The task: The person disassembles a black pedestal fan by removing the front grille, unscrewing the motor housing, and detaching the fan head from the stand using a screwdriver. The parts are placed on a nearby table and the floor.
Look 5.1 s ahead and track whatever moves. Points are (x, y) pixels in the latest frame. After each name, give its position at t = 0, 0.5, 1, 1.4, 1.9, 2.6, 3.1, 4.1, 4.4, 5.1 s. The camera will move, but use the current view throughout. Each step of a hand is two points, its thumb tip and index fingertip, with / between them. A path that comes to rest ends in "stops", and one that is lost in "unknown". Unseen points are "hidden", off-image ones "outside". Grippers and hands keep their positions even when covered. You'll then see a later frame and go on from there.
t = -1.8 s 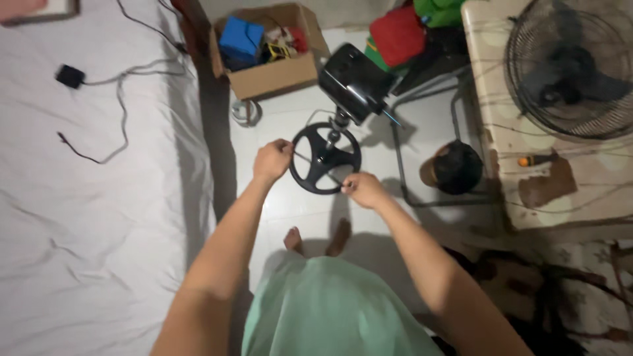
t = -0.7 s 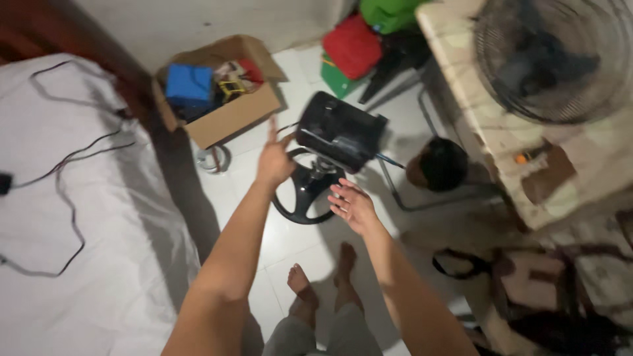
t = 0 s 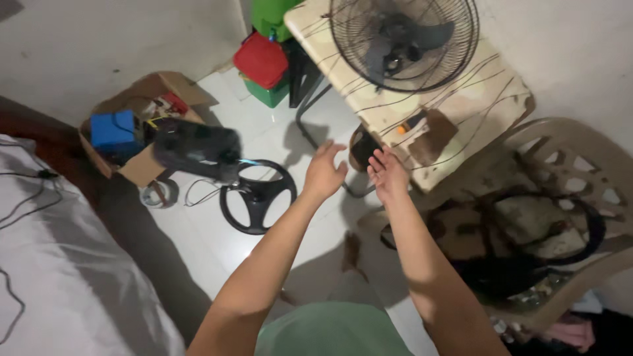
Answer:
black fan motor head: (196, 151) (196, 151) (196, 151) (196, 151) (196, 151) (228, 158) (236, 157) (224, 165) (225, 169) (239, 150)
orange and black screwdriver: (409, 124) (424, 96) (400, 106) (317, 182) (247, 233) (237, 220) (232, 223) (237, 226) (235, 226) (246, 213)
fan stand with round black base: (252, 195) (252, 195) (252, 195) (252, 195) (252, 195) (266, 203) (263, 208) (262, 225) (260, 232) (265, 235)
left hand: (344, 164)/(343, 147) (426, 102)/(419, 91) (401, 120)/(392, 105) (320, 201)/(308, 187) (248, 253)/(235, 247) (240, 241)/(230, 234) (238, 242)/(227, 236) (240, 244)/(231, 238) (239, 243)/(230, 238) (253, 231)/(241, 224)
right hand: (388, 153)/(385, 147) (444, 107)/(438, 103) (432, 113)/(429, 110) (346, 154)/(339, 152) (277, 173)/(276, 167) (241, 160)/(246, 151) (235, 153)/(256, 137) (255, 155)/(257, 136) (252, 155)/(260, 139) (256, 144)/(266, 127)

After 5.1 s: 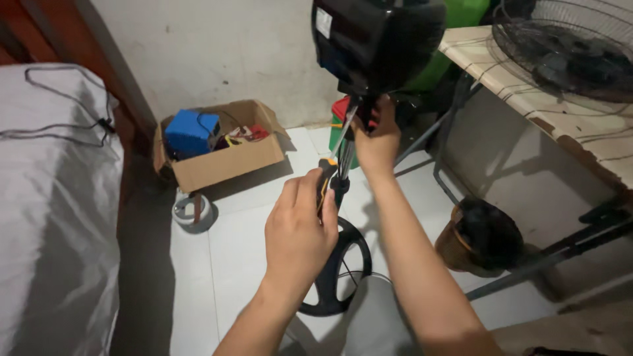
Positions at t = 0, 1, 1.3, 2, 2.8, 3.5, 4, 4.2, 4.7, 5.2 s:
black fan motor head: (376, 44) (369, 40) (372, 44) (370, 57) (371, 65) (372, 81) (369, 83) (385, 82) stops
orange and black screwdriver: (331, 162) (332, 157) (333, 153) (336, 152) (331, 154) (332, 160) (321, 143) (325, 144) (321, 149) (318, 147)
fan stand with round black base: (335, 227) (281, 260) stops
left hand: (330, 196)/(319, 171) (331, 189)/(321, 164) (332, 186)/(322, 162) (337, 191)/(327, 159) (331, 178)/(313, 166) (321, 189)/(316, 154) (331, 156)/(320, 168) (338, 165)/(307, 156) (321, 190)/(314, 157) (316, 177)/(307, 156)
right hand: (352, 116)/(378, 94) (347, 119)/(366, 86) (346, 116)/(367, 83) (341, 119)/(359, 89) (343, 122)/(365, 89) (339, 115)/(367, 87) (328, 110)/(365, 85) (332, 114)/(365, 99) (359, 103)/(359, 101) (360, 100)/(370, 88)

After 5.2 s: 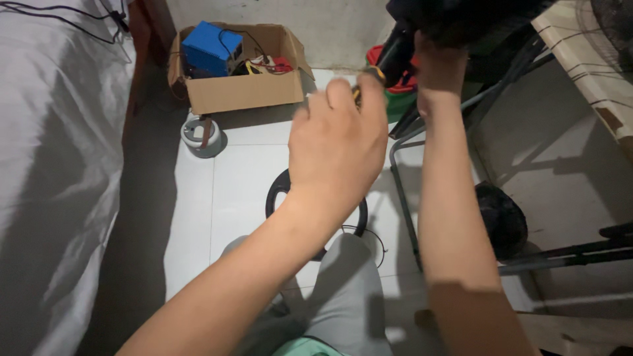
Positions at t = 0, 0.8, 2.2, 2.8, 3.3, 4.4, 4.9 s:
black fan motor head: (460, 20) (467, 16) outside outside outside outside outside
orange and black screwdriver: (374, 73) (371, 68) (386, 79) (384, 76) (382, 72) hidden (375, 36)
left hand: (360, 112)/(358, 82) (354, 124)/(345, 86) (400, 131)/(354, 87) (388, 120)/(358, 106) (393, 122)/(370, 90) (371, 85)/(359, 73) (373, 78)/(366, 67)
right hand: (418, 35)/(434, 22) (428, 23)/(433, 24) (424, 35)/(438, 21) (425, 39)/(436, 27) (423, 38)/(437, 23) (420, 26)/(426, 17) (418, 23)/(423, 22)

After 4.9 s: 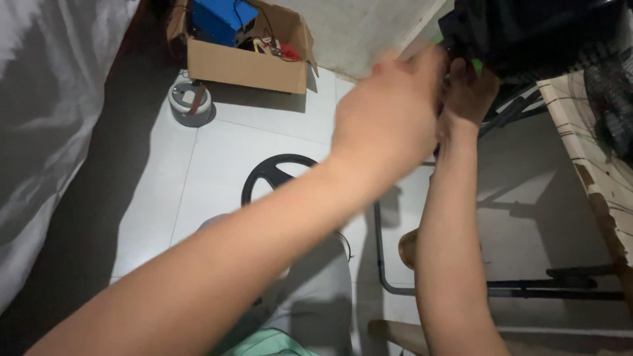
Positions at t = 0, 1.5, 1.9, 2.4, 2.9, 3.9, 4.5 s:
black fan motor head: (524, 38) (526, 40) (529, 44) (531, 39) (529, 35) (522, 30) (512, 32)
orange and black screwdriver: (440, 61) (416, 80) (425, 69) (378, 58) (413, 50) (406, 46) (403, 43)
fan stand with round black base: (285, 186) (285, 186) (285, 186) (346, 163) (355, 163) stops
left hand: (426, 100)/(421, 88) (413, 103)/(401, 103) (400, 110)/(403, 104) (401, 85)/(377, 96) (432, 88)/(420, 66) (428, 82)/(425, 60) (427, 80)/(421, 58)
right hand: (456, 58)/(461, 58) (457, 57)/(469, 48) (454, 65)/(472, 52) (446, 94)/(436, 99) (433, 98)/(444, 94) (431, 95)/(434, 93) (428, 101)/(439, 91)

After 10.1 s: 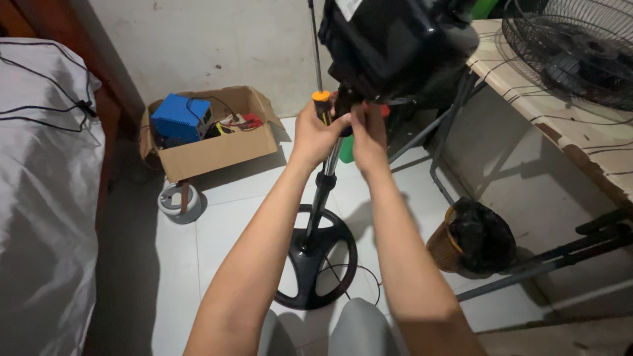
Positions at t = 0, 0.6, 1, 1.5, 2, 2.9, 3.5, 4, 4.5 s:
black fan motor head: (396, 49) (434, 18) outside hidden outside outside stops
orange and black screwdriver: (321, 96) (333, 79) (359, 80) (531, 72) outside (612, 102) (628, 116) (576, 67) outside
fan stand with round black base: (318, 210) (318, 211) (438, 52) stops
thin black power cord: (360, 268) (360, 268) (359, 157) (466, 165) (517, 194) (444, 178) (434, 187) (519, 167) (555, 118)
left hand: (349, 116)/(336, 100) (365, 107)/(343, 89) (401, 101)/(373, 96) (557, 106)/(527, 101) outside/(629, 112) (630, 117)/(606, 111) outside/(613, 129) (613, 94)/(585, 94) outside
right hand: (353, 109)/(359, 96) (367, 61)/(378, 50) outside outside outside outside/(597, 151) (556, 166)/(545, 160) outside outside

